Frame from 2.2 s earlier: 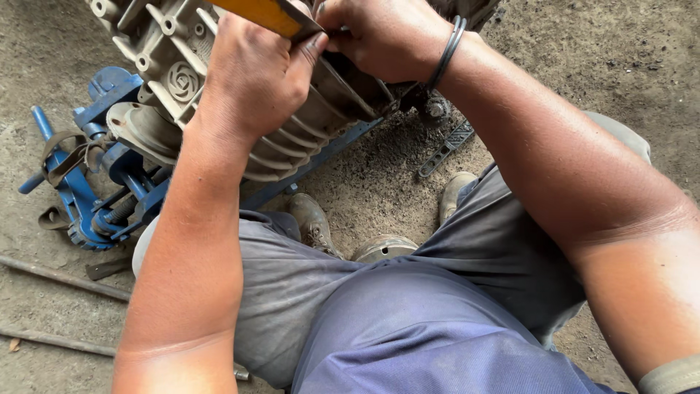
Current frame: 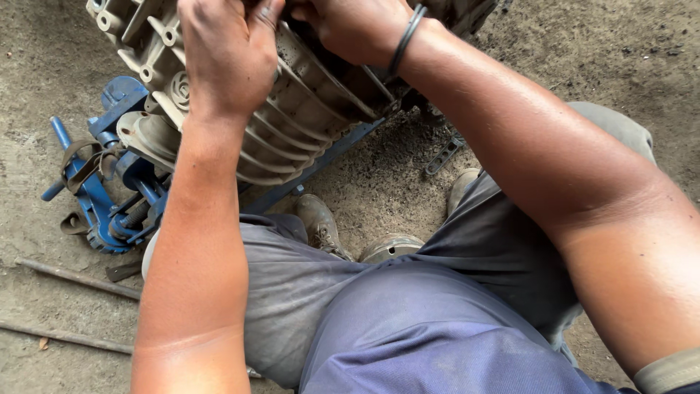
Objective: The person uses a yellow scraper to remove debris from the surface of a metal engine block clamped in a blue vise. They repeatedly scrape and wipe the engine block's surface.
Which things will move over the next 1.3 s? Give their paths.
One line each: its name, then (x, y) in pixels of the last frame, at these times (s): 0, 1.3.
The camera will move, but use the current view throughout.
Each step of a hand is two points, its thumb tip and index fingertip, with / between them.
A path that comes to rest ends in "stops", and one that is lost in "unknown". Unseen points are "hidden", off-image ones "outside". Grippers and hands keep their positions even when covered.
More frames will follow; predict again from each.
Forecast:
left hand: outside/(272, 10) (283, 22)/(284, 41)
right hand: (301, 9)/(298, 11) (305, 30)/(299, 21)

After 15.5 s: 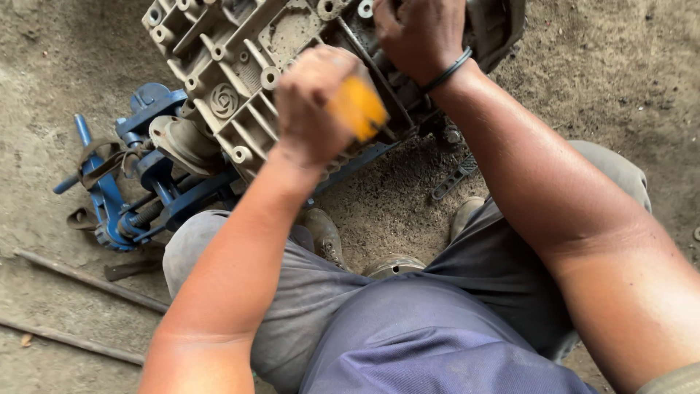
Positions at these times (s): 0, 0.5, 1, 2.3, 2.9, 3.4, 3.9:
yellow scraper blade: (357, 105) (382, 144) (383, 145) (350, 136) (378, 134) (362, 113) (345, 95)
left hand: (343, 62)/(354, 73) (339, 71)/(347, 65) (345, 67)/(353, 56) (349, 66)/(351, 61) (357, 64)/(360, 63) (349, 44)/(351, 61) (343, 32)/(345, 38)

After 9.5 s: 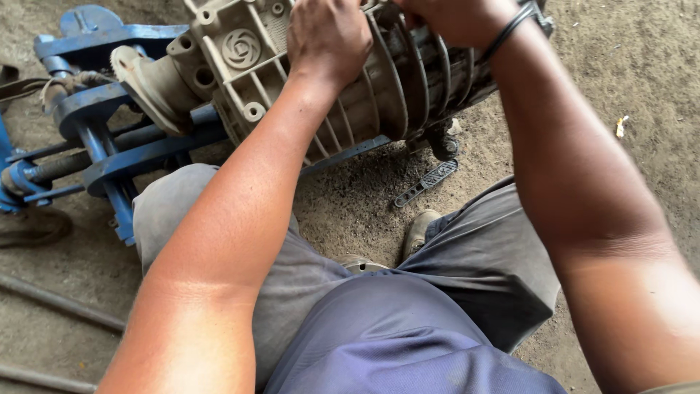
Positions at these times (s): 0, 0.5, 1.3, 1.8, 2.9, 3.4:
yellow scraper blade: hidden hidden hidden hidden outside (362, 2)
left hand: (336, 15)/(347, 32) (352, 18)/(367, 16) (350, 18)/(361, 16) (346, 14)/(365, 16) outside (431, 19)/(440, 13)
right hand: outside/(407, 17) (382, 12)/(387, 10) (388, 10)/(401, 16) (374, 12)/(379, 10) (407, 17)/(402, 2) (411, 30)/(413, 32)

